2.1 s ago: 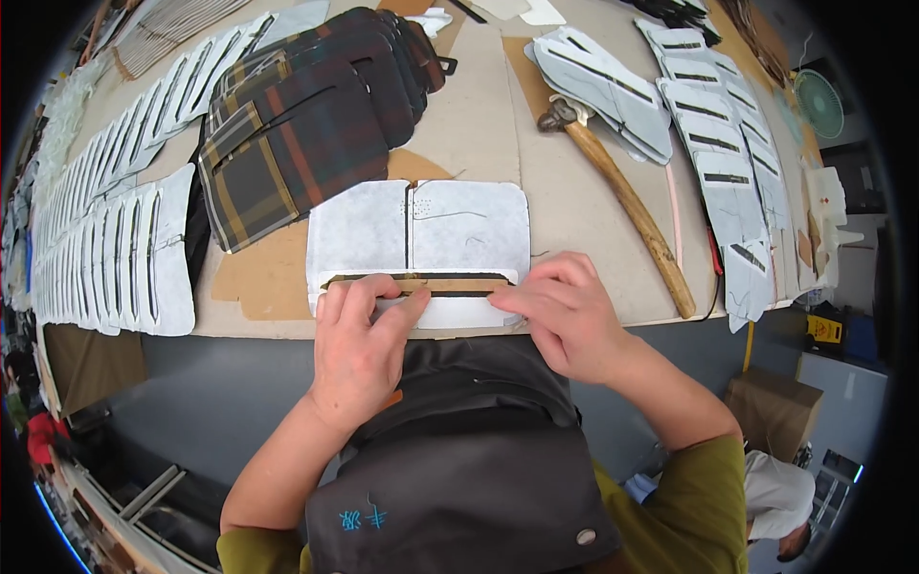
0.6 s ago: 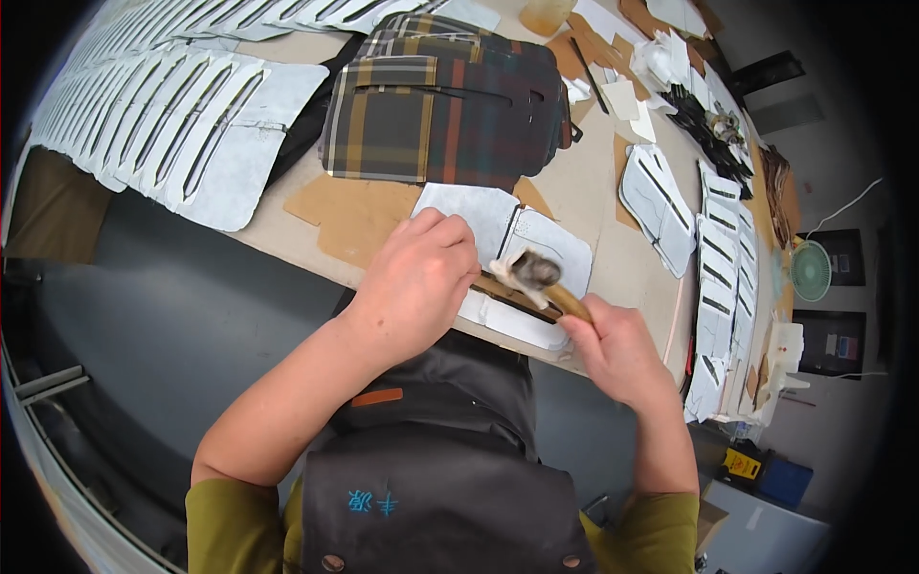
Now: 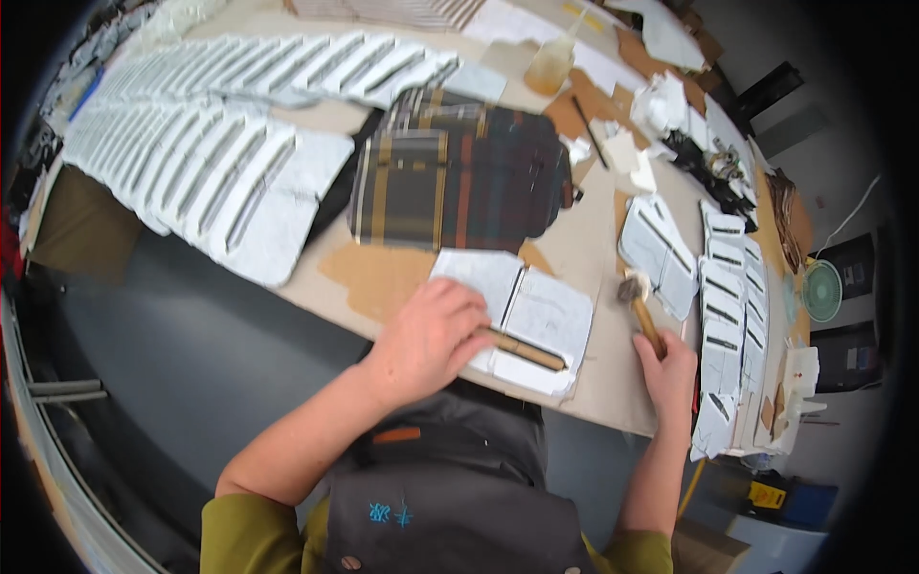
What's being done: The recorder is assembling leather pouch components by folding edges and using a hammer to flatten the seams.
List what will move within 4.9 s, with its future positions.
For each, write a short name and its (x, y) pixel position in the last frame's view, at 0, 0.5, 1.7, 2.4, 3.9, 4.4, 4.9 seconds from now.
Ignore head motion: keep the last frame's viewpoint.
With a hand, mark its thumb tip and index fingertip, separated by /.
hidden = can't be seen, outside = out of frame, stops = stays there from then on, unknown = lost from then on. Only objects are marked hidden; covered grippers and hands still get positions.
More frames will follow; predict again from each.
wooden-handled hammer: (649, 329) (656, 369) stops
plaid pouch panel with white backing and slot: (511, 320) (476, 277) (456, 215) stops
left hand: (482, 344)/(482, 325) (461, 207)/(469, 191) (603, 304)/(606, 297) (592, 282)/(583, 286) (568, 301)/(565, 303) (582, 301)/(577, 304) (574, 306)/(567, 304)
right hand: (638, 343)/(653, 339) (599, 306)/(607, 307) (610, 313)/(597, 301) (600, 336)/(600, 283) (584, 335)/(593, 296) (577, 337)/(586, 301) (569, 341)/(576, 305)

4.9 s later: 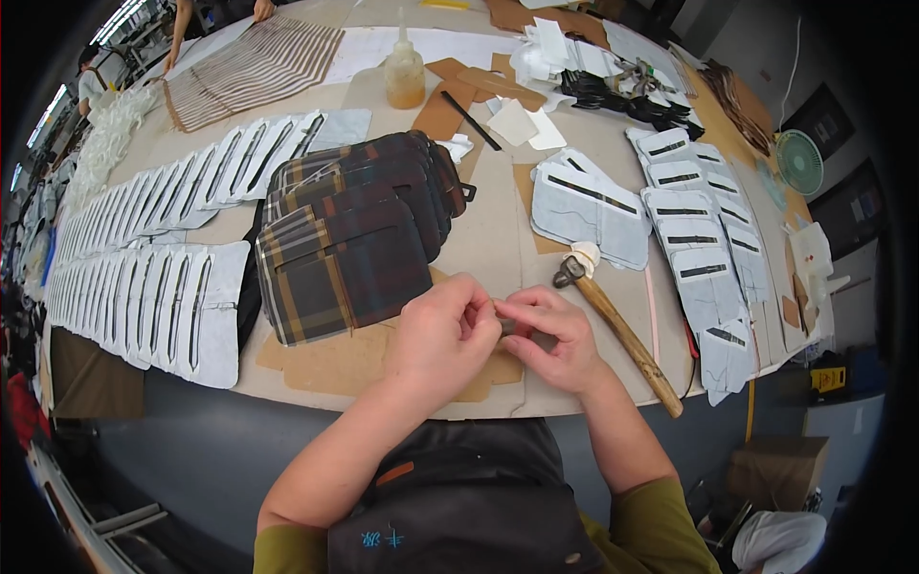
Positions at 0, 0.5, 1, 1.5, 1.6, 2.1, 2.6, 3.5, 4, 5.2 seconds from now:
plaid pouch panel with white backing and slot: (590, 212) (590, 212) (590, 212) (590, 212) (590, 212) (590, 212) (588, 204) (627, 181) (464, 315) (499, 300)
left hand: (489, 310)/(484, 310) (496, 311)/(502, 313) (485, 314)/(481, 314) (474, 309)/(490, 315) (471, 306)/(492, 312) (445, 359)/(458, 359) (426, 348)/(427, 352) (356, 309)/(363, 353) (367, 345)/(350, 392) (416, 365)/(394, 416)
right hand: (507, 342)/(490, 308) (522, 339)/(510, 306) (510, 333)/(495, 304) (518, 322)/(509, 285) (520, 311)/(521, 305) (614, 255)/(598, 222) (602, 241)/(591, 222) (636, 154)/(642, 159) (458, 353)/(438, 338) (443, 360)/(440, 355)

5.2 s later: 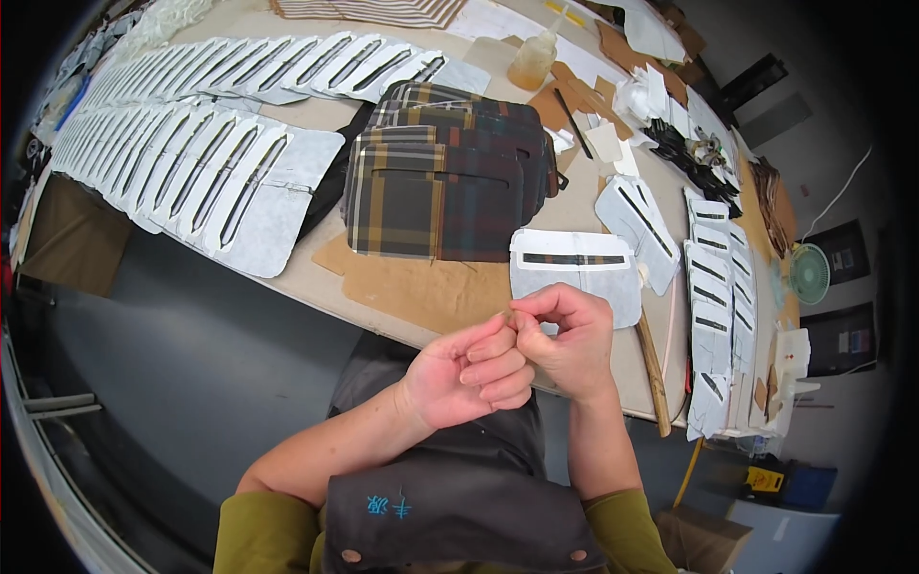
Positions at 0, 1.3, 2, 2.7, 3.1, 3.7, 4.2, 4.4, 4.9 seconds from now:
plaid pouch panel with white backing and slot: (576, 277) (576, 277) (571, 284) (557, 253) (487, 327) (469, 311) stops
left hand: (495, 312)/(463, 354) (497, 328)/(483, 342) (550, 268)/(545, 266) (370, 333)/(387, 352) (446, 358)/(442, 369) (476, 360)/(495, 348) (477, 362)/(493, 330) (477, 362)/(492, 331) (465, 360)/(482, 330)
right hand: (515, 315)/(513, 311) (594, 327)/(600, 328) (610, 313)/(599, 282) (612, 317)/(598, 288) (531, 298)/(534, 265) (489, 283)/(498, 295) (480, 281)/(491, 285) (478, 280)/(485, 288) (564, 266)/(566, 255)

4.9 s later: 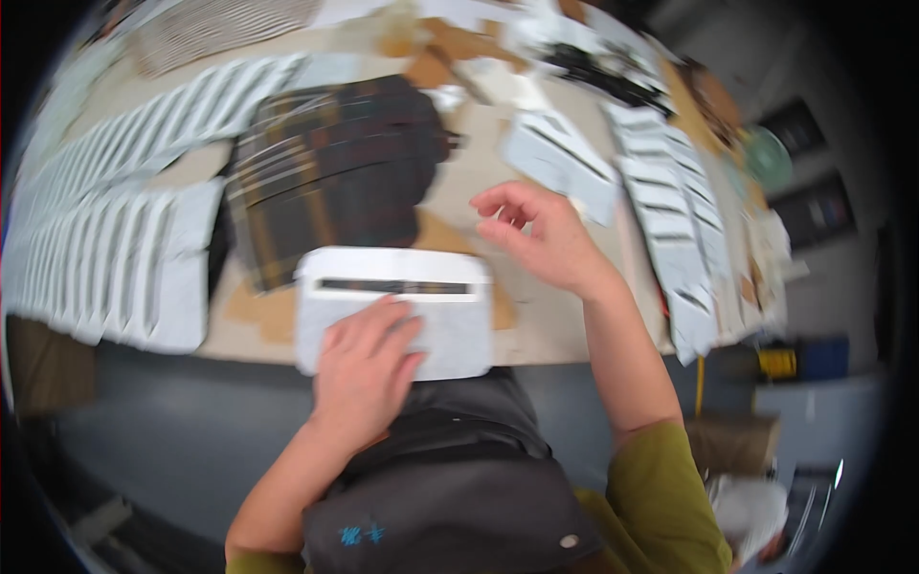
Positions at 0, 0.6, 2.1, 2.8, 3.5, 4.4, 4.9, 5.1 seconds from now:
plaid pouch panel with white backing and slot: (395, 313) (393, 322) (393, 324) (399, 329) (375, 332) stops
red-handled scissors with black cord: hidden hidden (639, 290) (485, 286) (426, 306) (429, 311) (423, 307) (424, 303)
left hand: (411, 361)/(415, 327) (388, 365)/(395, 332) (396, 372)/(401, 336) (415, 357)/(412, 330) (418, 367)/(413, 339) stops
right hand: (484, 229)/(483, 217) (648, 303)/(658, 301) (639, 302)/(644, 299) (500, 312)/(484, 296) (446, 299)/(470, 303) (440, 298)/(452, 323) (432, 294)/(444, 322) (430, 290)/(446, 318)

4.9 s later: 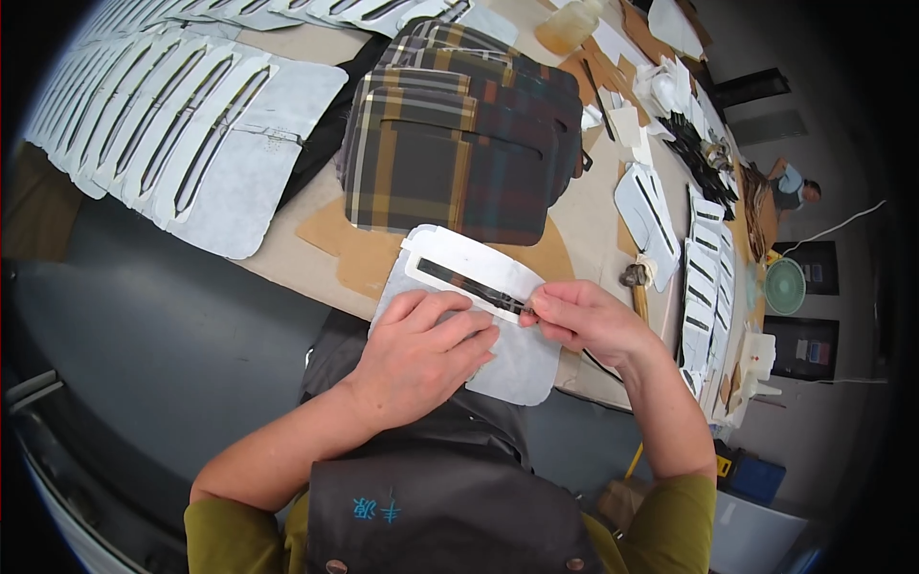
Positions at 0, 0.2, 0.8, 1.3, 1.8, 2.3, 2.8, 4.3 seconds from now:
plaid pouch panel with white backing and slot: (470, 313) (472, 313) (475, 312) (472, 317) (471, 317) (469, 320) (478, 318) (444, 289)
red-handled scissors with black cord: (524, 307) (524, 303) (591, 334) (634, 354) stops
left hand: (479, 360)/(492, 336) (482, 358)/(495, 333) (476, 353)/(490, 332) (473, 351)/(490, 331) (467, 358)/(490, 336) (463, 354)/(487, 321) (457, 361)/(485, 343) (488, 339)/(492, 329)
right hand: (529, 296)/(521, 325) (528, 292)/(521, 321) (647, 303)/(641, 322) (505, 269)/(510, 260) (484, 259)/(493, 268) (455, 263)/(472, 263) (466, 266)/(462, 269) (493, 276)/(486, 272)

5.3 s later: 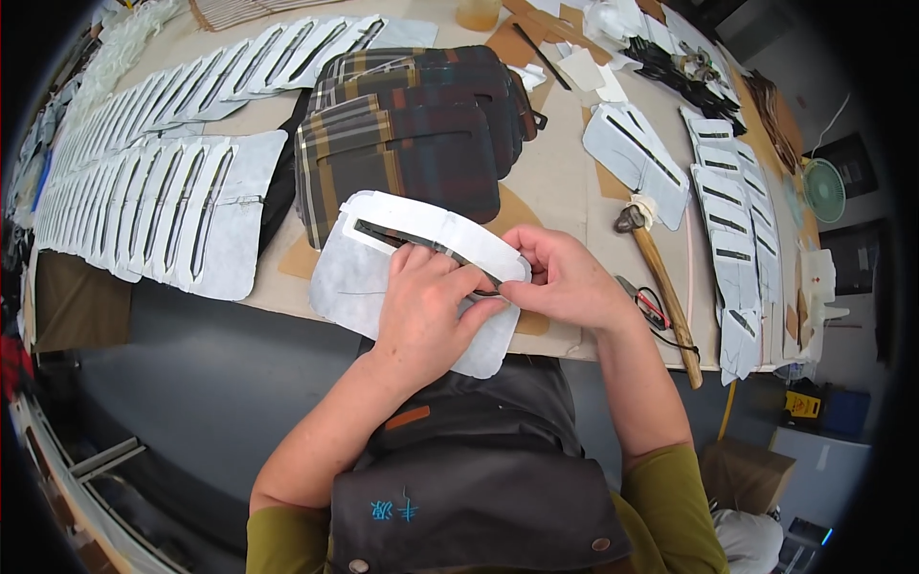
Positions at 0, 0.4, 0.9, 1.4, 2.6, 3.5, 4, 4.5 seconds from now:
plaid pouch panel with white backing and slot: (419, 284) (418, 284) (415, 285) (418, 287) (514, 315) (516, 311) (507, 310) (507, 310)
left hand: (493, 305)/(484, 294) (485, 310)/(488, 284) (490, 312)/(479, 296) (489, 312)/(485, 291) (416, 334)/(425, 298) (440, 280)/(451, 256) (417, 293)/(448, 289) (413, 294)/(424, 298)
right hand: (502, 293)/(489, 264) (517, 290)/(504, 263) (521, 294)/(503, 294) (529, 290)/(514, 290) (470, 327)/(467, 305) (461, 320)/(481, 316) (453, 309)/(469, 299) (457, 307)/(470, 300)

